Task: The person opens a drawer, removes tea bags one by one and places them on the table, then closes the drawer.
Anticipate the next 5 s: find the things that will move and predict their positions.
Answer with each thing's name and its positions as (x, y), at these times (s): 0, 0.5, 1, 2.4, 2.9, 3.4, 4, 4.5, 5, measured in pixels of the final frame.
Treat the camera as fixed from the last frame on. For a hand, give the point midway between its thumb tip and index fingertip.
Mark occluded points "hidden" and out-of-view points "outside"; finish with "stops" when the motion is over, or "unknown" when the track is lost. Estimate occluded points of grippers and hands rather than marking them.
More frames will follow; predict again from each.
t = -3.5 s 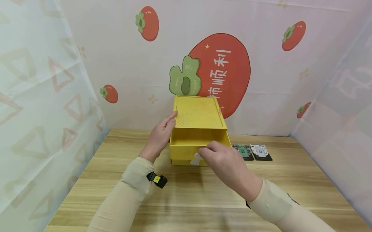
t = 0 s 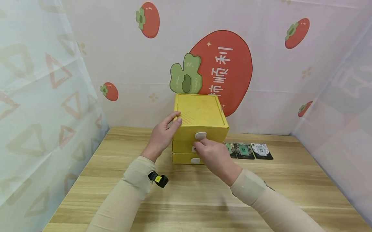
yellow drawer with white handle: (195, 148) (195, 147) (195, 148) (197, 155) (197, 160) (197, 166) (197, 172) (197, 177) (198, 182)
right hand: (193, 148) (194, 149) (195, 149) (196, 156) (196, 161) (197, 166) (197, 173) (198, 179) (199, 184)

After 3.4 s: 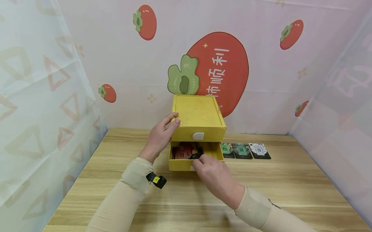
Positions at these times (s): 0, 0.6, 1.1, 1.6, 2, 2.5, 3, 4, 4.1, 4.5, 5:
yellow drawer with white handle: (195, 166) (195, 172) (195, 177) (196, 182) (196, 186) (196, 189) stops
right hand: (195, 166) (195, 173) (196, 179) (197, 184) (196, 189) (198, 193) (197, 195) (191, 187) (192, 182) (197, 165) (192, 169)

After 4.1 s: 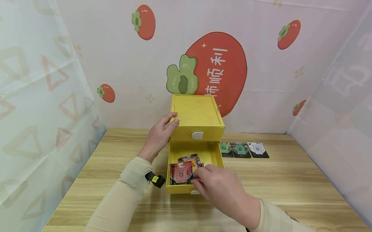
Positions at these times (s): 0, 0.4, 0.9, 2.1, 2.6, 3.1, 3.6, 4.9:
pink and black tea bag: (181, 174) (181, 174) (181, 174) (179, 173) (179, 171) (182, 168) (190, 159) (245, 145)
right hand: (191, 181) (196, 164) (191, 168) (185, 176) (181, 174) (180, 167) (193, 156) (250, 144)

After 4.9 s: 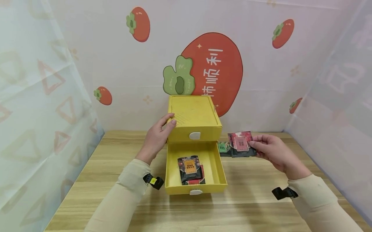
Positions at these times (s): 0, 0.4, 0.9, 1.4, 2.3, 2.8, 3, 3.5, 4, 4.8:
pink and black tea bag: (242, 144) (235, 159) (230, 163) (229, 165) stops
right hand: (247, 143) (238, 157) (232, 162) (231, 166) (232, 167) (233, 165) (232, 161) (229, 147) (213, 149) (192, 164)

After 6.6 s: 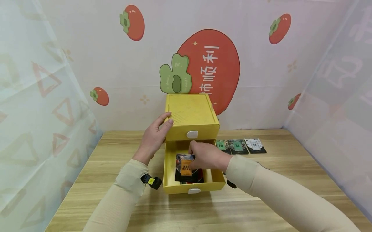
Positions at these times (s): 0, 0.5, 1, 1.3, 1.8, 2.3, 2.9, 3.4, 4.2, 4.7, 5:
orange and black tea bag: (186, 168) (186, 168) (194, 158) (208, 152) (240, 143) (247, 148) (246, 161) stops
right hand: (188, 163) (187, 169) (195, 156) (207, 147) (238, 139) (247, 144) (247, 160) (246, 162) stops

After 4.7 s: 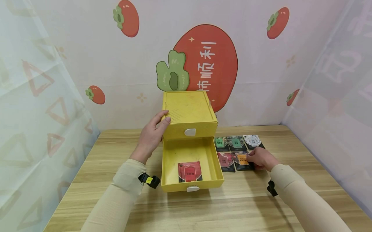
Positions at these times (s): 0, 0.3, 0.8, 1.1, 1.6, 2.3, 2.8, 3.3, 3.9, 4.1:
right hand: (246, 160) (246, 160) (247, 157) (244, 148) (225, 144) (193, 165) (188, 174) stops

